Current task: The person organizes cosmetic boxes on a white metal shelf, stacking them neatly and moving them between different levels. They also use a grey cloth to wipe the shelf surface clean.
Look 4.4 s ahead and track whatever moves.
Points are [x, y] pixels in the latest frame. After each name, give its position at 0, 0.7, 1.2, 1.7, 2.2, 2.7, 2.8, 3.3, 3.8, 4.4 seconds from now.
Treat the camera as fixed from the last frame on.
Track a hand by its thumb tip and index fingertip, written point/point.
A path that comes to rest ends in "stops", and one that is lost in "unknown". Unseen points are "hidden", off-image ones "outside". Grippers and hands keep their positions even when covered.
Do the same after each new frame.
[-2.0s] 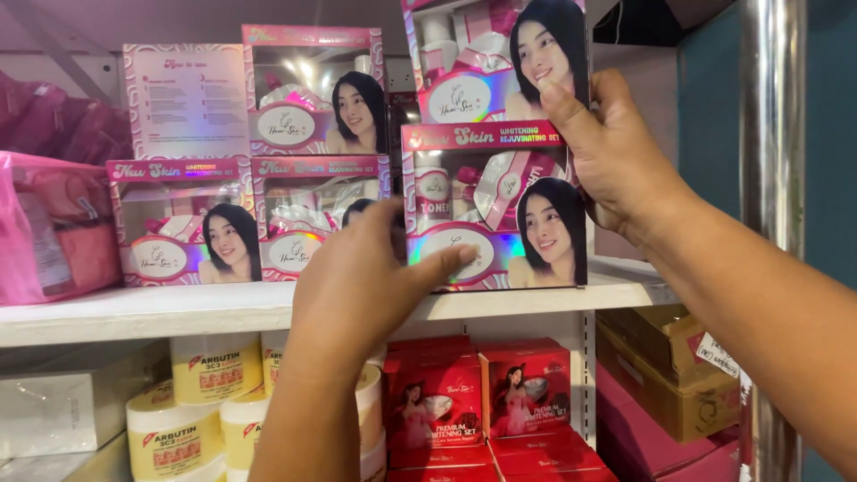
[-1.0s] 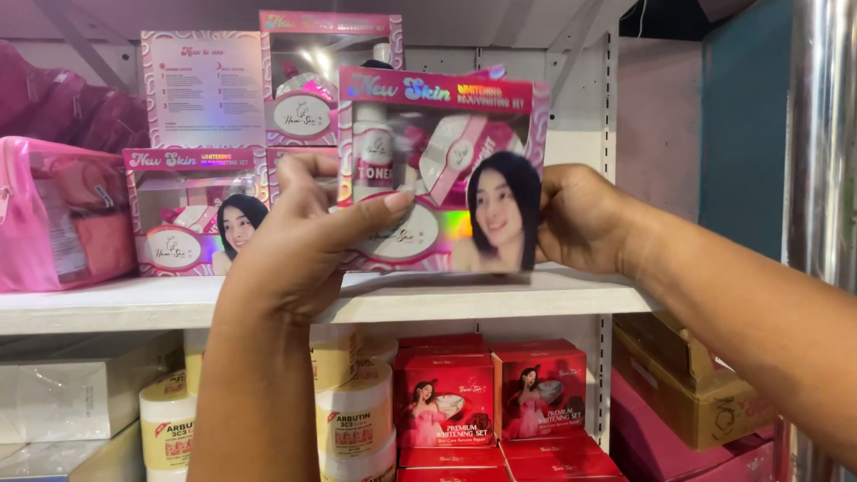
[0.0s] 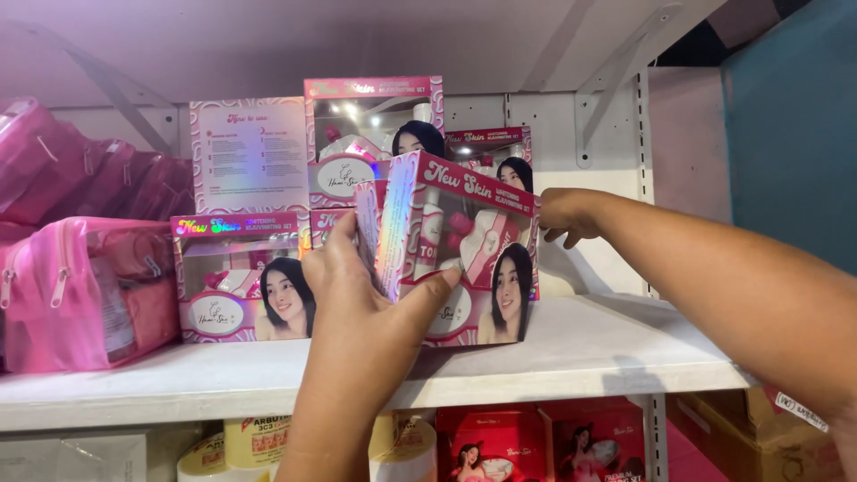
pink New Skin box with toner bottle showing: [462, 252] [476, 252] [474, 250] [474, 252] [480, 253] [473, 237] [475, 238] [463, 233] [440, 224] outside
pink New Skin box: [368, 221] [392, 222] [387, 216] [385, 219] [391, 221] [372, 211] [371, 210] [364, 214] [341, 193] hidden
pink New Skin box: [493, 158] [496, 152] [491, 145] [502, 139] [581, 112] [657, 76] [664, 78] [733, 113] outside hidden
pink New Skin box: [534, 268] hidden hidden [561, 259] [656, 287] [830, 356] [832, 354] outside hidden hidden
left hand: [452, 279]/[350, 215] [472, 278]/[368, 212] [470, 275]/[371, 215] [470, 277]/[381, 227] [487, 289]/[383, 207] [446, 258]/[402, 206] [443, 258]/[399, 206] [441, 257]/[372, 216] [434, 255]/[336, 192] outside
right hand: [512, 220]/[524, 220] [511, 208]/[511, 224] [501, 195]/[536, 196] [527, 201]/[555, 194] [596, 170]/[618, 172] [689, 118]/[706, 125] [690, 120]/[708, 127] [772, 114]/[781, 107] outside outside

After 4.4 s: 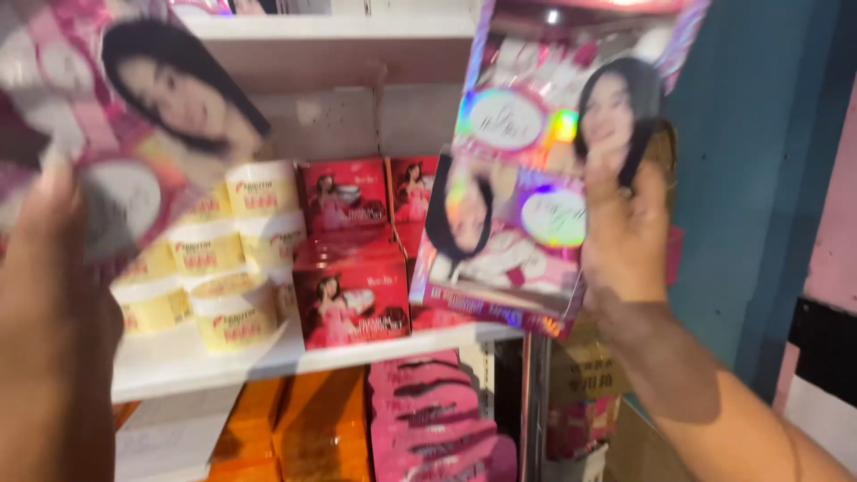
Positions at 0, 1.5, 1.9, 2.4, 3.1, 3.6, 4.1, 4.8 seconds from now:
pink New Skin box with toner bottle showing: [114, 120] outside outside outside outside outside outside outside
pink New Skin box: [569, 83] outside outside outside outside outside outside outside
pink New Skin box: [502, 244] outside outside outside outside outside outside outside
left hand: [17, 212]/[16, 152] outside outside outside outside outside outside outside
right hand: [607, 157]/[613, 130] outside outside outside outside outside outside outside

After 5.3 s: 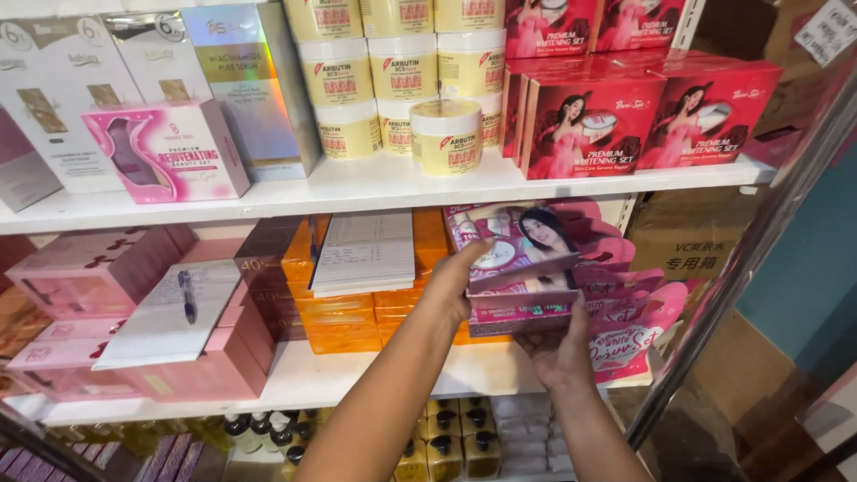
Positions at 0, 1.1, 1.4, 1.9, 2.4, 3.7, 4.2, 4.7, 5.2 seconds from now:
pink New Skin box with toner bottle showing: [509, 241] [497, 209] [506, 218] [508, 215] [498, 224] stops
pink New Skin box: [522, 283] [502, 230] [503, 234] [503, 240] stops
pink New Skin box: [522, 324] [501, 267] stops
pink New Skin box: [522, 307] [504, 252] [505, 250] [514, 244] hidden hidden hidden hidden hidden
left hand: [490, 239]/[497, 243] [492, 223]/[436, 195] [521, 250]/[464, 204] [515, 246]/[489, 201] [500, 331]/[479, 292] outside outside unknown
right hand: [583, 296]/[544, 295] [557, 226]/[530, 216] [548, 229]/[531, 225] [526, 248]/[539, 236] [497, 294]/[530, 261] outside outside unknown

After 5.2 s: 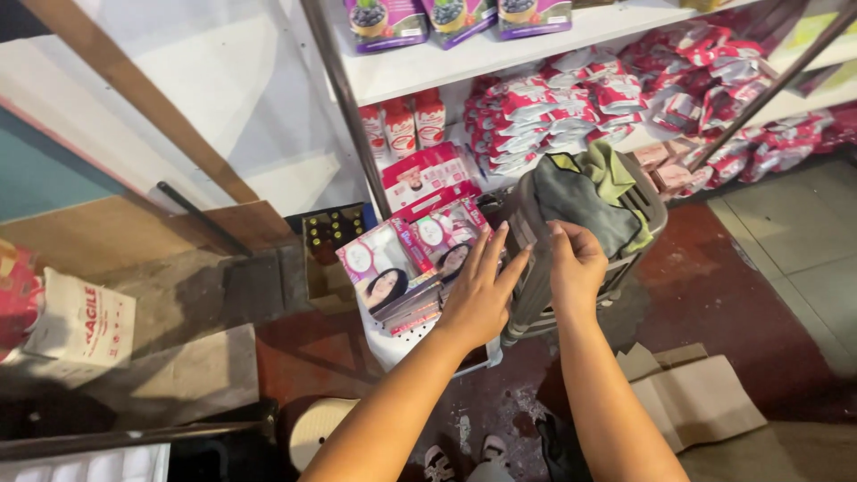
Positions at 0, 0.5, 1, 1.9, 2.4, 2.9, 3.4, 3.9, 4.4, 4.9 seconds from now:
grey and yellow cloth: [583, 204] [583, 204] [561, 214] [599, 196] [625, 165] [409, 285] [190, 463] [6, 465] outside outside
left hand: [501, 296]/[532, 247] [551, 257]/[570, 203] [580, 234]/[578, 180] [583, 208]/[561, 147] [586, 144]/[568, 122] [360, 252]/[330, 224] outside outside outside outside
right hand: [559, 227]/[553, 225] [576, 191]/[594, 176] [575, 196]/[595, 166] [588, 163]/[586, 139] [640, 92]/[628, 34] [413, 324]/[402, 212] [154, 480]/[55, 411] outside outside outside

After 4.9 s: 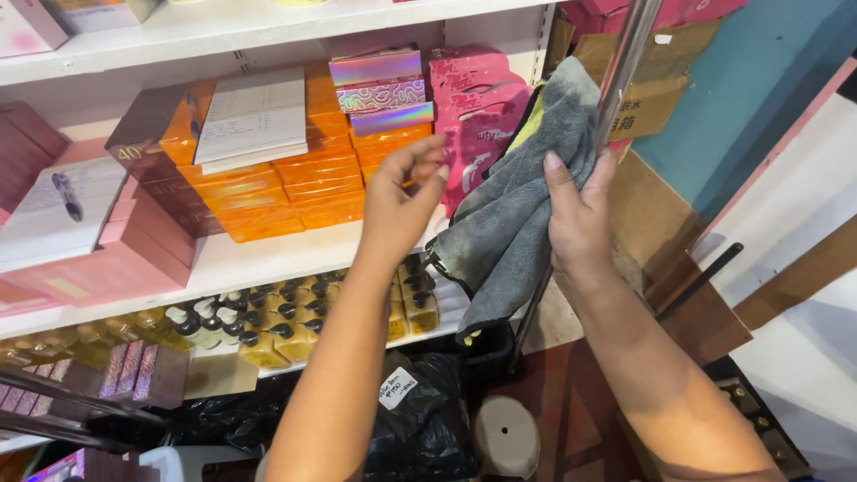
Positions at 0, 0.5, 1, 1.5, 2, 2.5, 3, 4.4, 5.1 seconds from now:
grey and yellow cloth: [522, 201] [494, 181] [490, 140] [506, 77] outside outside outside outside outside
left hand: [443, 173]/[439, 139] [484, 222]/[463, 150] [468, 185]/[451, 100] [485, 143]/[472, 28] outside outside outside outside outside
right hand: [555, 157]/[582, 126] [530, 150]/[541, 134] [523, 96]/[535, 84] [537, 22]/[555, 4] outside outside outside outside outside

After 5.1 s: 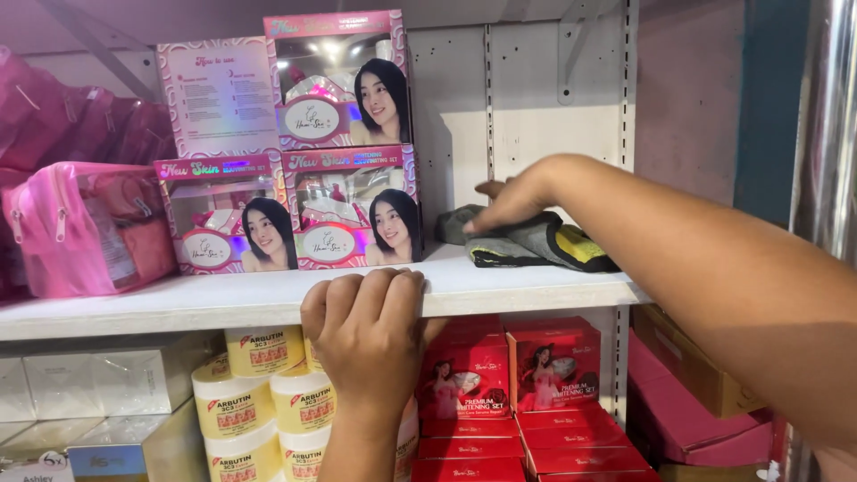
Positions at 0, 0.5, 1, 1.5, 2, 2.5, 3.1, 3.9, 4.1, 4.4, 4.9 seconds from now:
grey and yellow cloth: [529, 241] [506, 248] [604, 254] [539, 266] [677, 287] [543, 266] [504, 226] [562, 231] [510, 243] [643, 281] [532, 267]
left hand: [451, 293]/[412, 279] [456, 305]/[414, 281] [459, 300]/[418, 285] [463, 299]/[416, 281] [454, 294]/[415, 281] [441, 316]/[409, 289] [454, 308]/[417, 286] [453, 306]/[415, 281] [453, 308]/[413, 283] [452, 308]/[411, 281] [437, 306]/[396, 290]
right hand: [466, 230]/[479, 186] [452, 253]/[441, 237] [545, 248]/[563, 239] [483, 257]/[470, 241] [614, 244]/[649, 258] [482, 259]/[473, 246] [511, 250]/[497, 230] [515, 253]/[513, 235] [478, 261]/[466, 250] [563, 253]/[569, 255] [413, 287]/[448, 281]

